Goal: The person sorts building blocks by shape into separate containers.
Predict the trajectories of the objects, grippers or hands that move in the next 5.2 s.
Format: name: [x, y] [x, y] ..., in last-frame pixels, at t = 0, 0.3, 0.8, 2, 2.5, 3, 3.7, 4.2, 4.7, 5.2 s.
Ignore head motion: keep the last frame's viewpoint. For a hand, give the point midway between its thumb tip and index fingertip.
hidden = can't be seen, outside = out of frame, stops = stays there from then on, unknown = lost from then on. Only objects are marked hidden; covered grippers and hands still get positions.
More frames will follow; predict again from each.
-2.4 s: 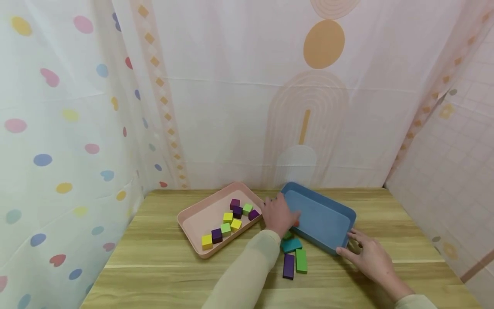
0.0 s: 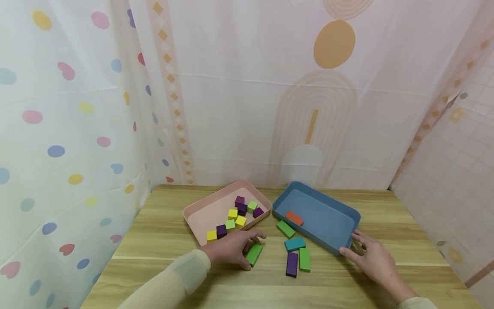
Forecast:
green rectangular block: [254, 254] [255, 254] [260, 245] [310, 215] [317, 222] [317, 225] [315, 228] stops
left hand: [249, 250] [249, 251] [254, 239] [301, 211] [308, 217] [303, 221] [302, 222] [303, 207] [291, 221] [279, 259]

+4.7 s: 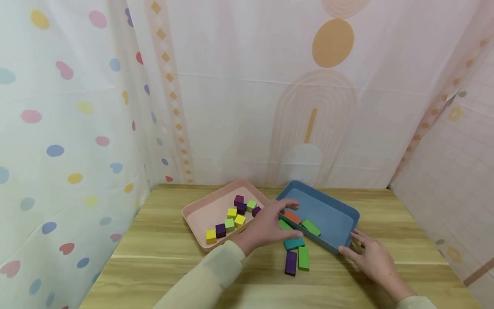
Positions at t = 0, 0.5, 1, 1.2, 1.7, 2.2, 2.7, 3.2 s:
purple rectangular block: [291, 263] [291, 263] [291, 263] [291, 262] [291, 263] [288, 255] [286, 212] [286, 201]
left hand: [290, 220] [278, 258] [285, 259] [286, 260] [285, 261] [282, 250] [278, 209] [278, 197]

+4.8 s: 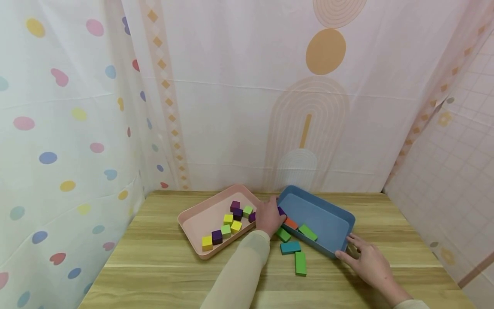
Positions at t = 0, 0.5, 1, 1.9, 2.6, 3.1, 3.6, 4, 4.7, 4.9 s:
green rectangular block: [300, 264] [300, 264] [300, 264] [300, 264] [301, 263] [302, 266] [315, 244] [327, 229] stops
left hand: [270, 205] [268, 200] [257, 214] [289, 259] [292, 260] [294, 262] [306, 240] [317, 226] stops

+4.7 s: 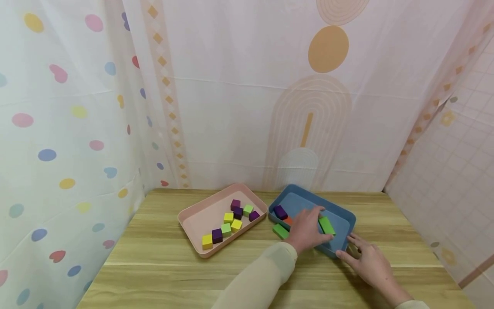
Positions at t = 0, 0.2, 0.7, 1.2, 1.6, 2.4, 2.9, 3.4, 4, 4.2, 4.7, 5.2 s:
green rectangular block: [327, 227] [327, 227] [328, 230] [328, 232] [324, 235] stops
teal rectangular block: [291, 247] [291, 247] [291, 247] [291, 247] [291, 247] [291, 247] [291, 247] [291, 247] [291, 246] [291, 250] [297, 232] [298, 209]
left hand: [316, 221] [317, 222] [316, 226] [316, 228] [316, 229] [300, 213] [281, 230] [279, 241] [283, 241] [283, 240] [287, 224] [285, 204]

